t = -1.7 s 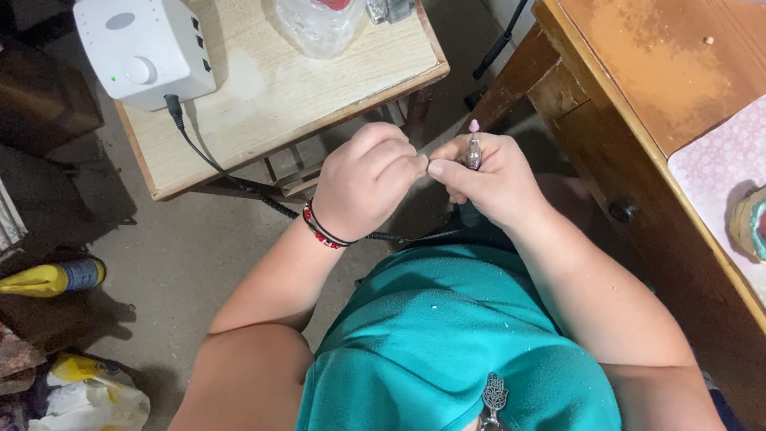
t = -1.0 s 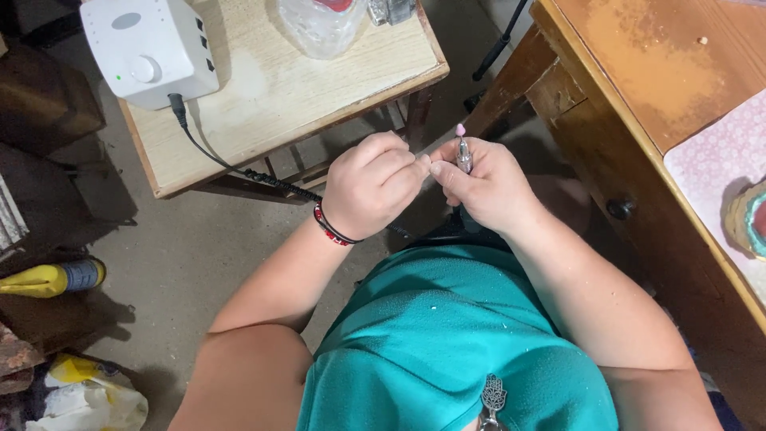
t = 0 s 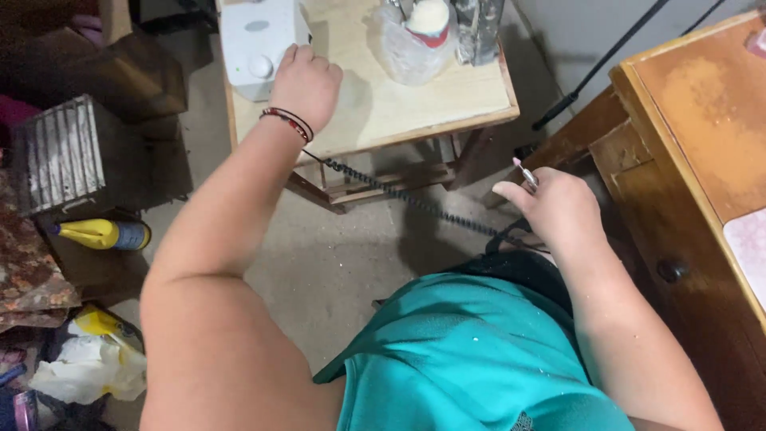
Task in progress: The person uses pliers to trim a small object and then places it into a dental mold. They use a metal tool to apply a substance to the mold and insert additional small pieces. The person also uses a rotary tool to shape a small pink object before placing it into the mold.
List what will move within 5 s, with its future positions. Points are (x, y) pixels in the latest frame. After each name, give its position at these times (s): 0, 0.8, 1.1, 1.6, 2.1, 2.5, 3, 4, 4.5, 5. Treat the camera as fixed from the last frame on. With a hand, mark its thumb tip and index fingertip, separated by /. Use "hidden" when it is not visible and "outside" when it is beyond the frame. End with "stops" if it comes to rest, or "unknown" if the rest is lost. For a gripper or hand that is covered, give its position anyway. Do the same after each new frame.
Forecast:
rotary handpiece with pink bit: (545, 204) (541, 201) (519, 201) (327, 82) (386, 112) stops
left hand: (317, 84)/(325, 82) (422, 162)/(424, 159) (499, 247)/(504, 241) (341, 118)/(336, 113) (411, 110)/(400, 117) outside outside outside (523, 151)/(581, 71) (679, 208)/outside
right hand: (496, 185)/(535, 204) (495, 164)/(509, 170) (475, 155)/(504, 145) (555, 181)/(559, 115) outside outside outside outside outside outside

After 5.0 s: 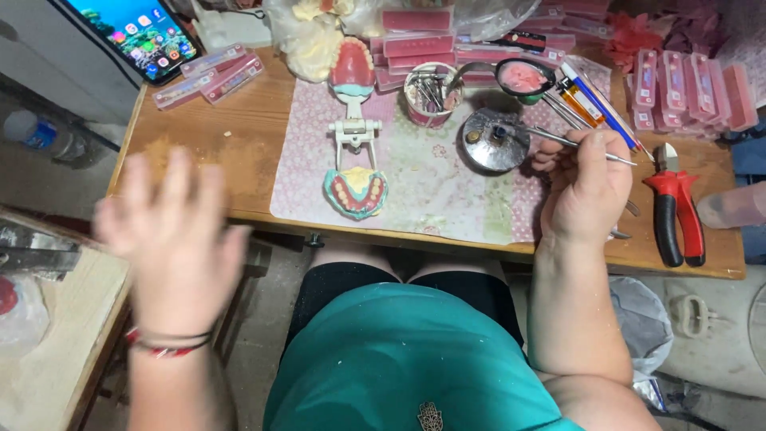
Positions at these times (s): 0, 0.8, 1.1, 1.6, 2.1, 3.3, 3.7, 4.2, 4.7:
metal wax spatula: (577, 146) (594, 112) (591, 111) (572, 133) (572, 133) (435, 197) (435, 197) (443, 203) (441, 205)
left hand: (236, 237)/(213, 173) (353, 216)/(374, 164) (372, 212)/(380, 153) (376, 198)/(376, 132) (372, 203)/(380, 142) (369, 206)/(382, 150) stops
right hand: (596, 133)/(576, 137) (605, 104)/(589, 106) (605, 103)/(586, 103) (598, 124)/(578, 136) (604, 124)/(581, 129) (460, 203)/(450, 199) (455, 206)/(444, 200) (464, 212)/(453, 207) (461, 213)/(451, 208)

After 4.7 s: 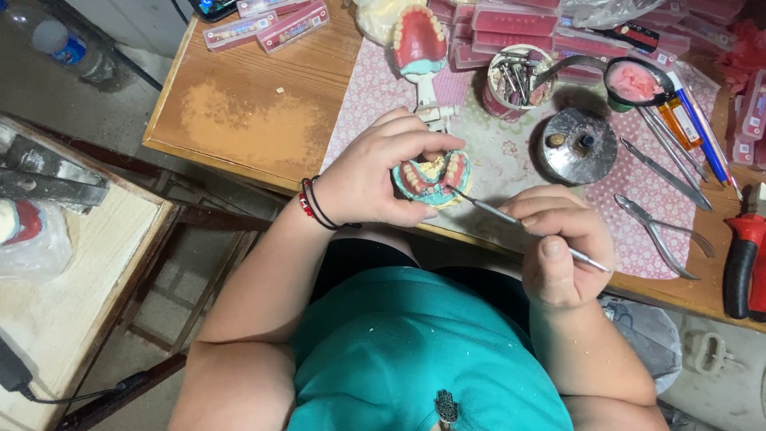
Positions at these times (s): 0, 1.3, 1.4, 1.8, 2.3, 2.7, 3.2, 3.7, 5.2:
metal wax spatula: (527, 226) (713, 190) (666, 188) (646, 184) stops
hinged articulator with denture molds: (431, 116) (436, 119) (433, 119) (427, 123) (418, 117) (418, 117) (412, 113) stops
left hand: (431, 205)/(460, 149) (420, 206)/(450, 151) (416, 205)/(449, 154) (411, 217)/(445, 159) (418, 211)/(440, 156) (417, 209)/(438, 153) (415, 205)/(432, 159) (414, 205)/(417, 164) (414, 205)/(420, 165)
right hand: (548, 240)/(532, 229) (692, 199)/(708, 183) (668, 191)/(666, 188) (497, 186)/(507, 172) (483, 167)/(482, 166) (457, 157)/(450, 157) (456, 159)/(443, 162) (450, 167)/(467, 134) (444, 180)/(463, 134)

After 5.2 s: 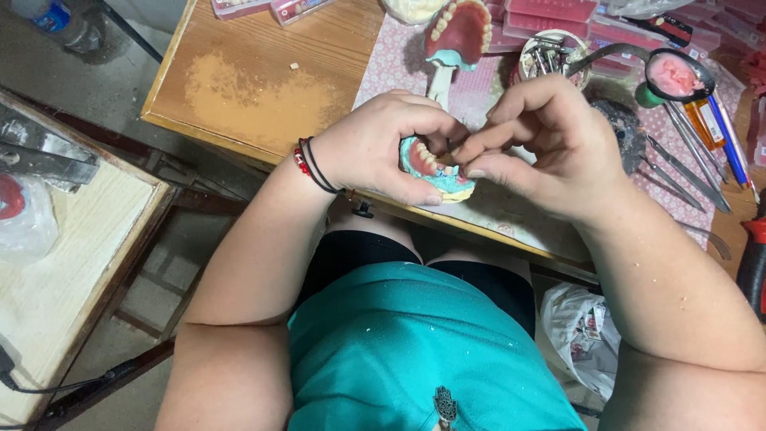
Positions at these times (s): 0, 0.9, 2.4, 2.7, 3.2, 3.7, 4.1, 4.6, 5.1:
hinged articulator with denture molds: (439, 98) (439, 101) (441, 102) (441, 103) (439, 101) (441, 103) (444, 118) (439, 121) (452, 147)
left hand: (438, 198)/(445, 156) (438, 203)/(457, 152) (433, 201)/(456, 152) (438, 201)/(456, 154) (439, 203)/(459, 153) (431, 200)/(461, 146) (434, 206)/(437, 132) (458, 5)/outside (439, 235)/(472, 97)
right hand: (477, 173)/(503, 125) (472, 169)/(461, 167) (475, 170)/(461, 165) (468, 171)/(461, 166) (469, 169)/(460, 169) (479, 162)/(462, 139) (456, 223)/(491, 132) (451, 210)/(505, 119) (464, 208)/(513, 119)

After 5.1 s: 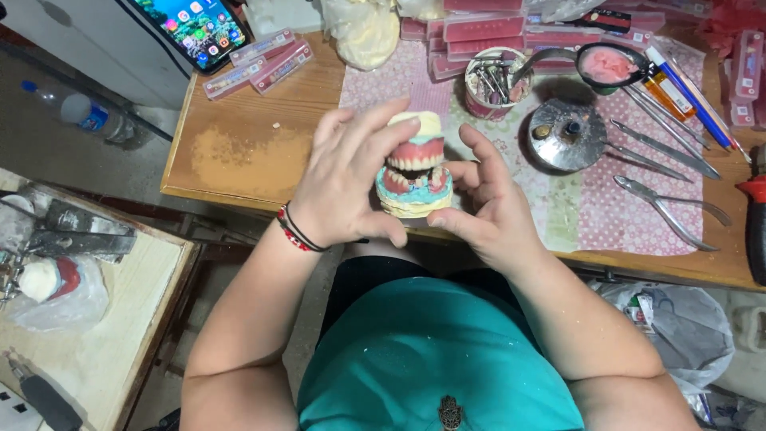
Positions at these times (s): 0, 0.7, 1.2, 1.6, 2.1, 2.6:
hinged articulator with denture molds: (414, 165) (413, 172) (401, 145) (405, 124) stops
left hand: (401, 244)/(412, 121) (438, 210)/(409, 146) (356, 143)/(372, 51) (364, 84)/(348, 43) (433, 305)/(405, 145) (320, 350)/(367, 234)
right hand: (433, 217)/(463, 130) (436, 219)/(462, 133) (439, 215)/(458, 134) (457, 202)/(473, 128) (718, 273)/(697, 183) outside

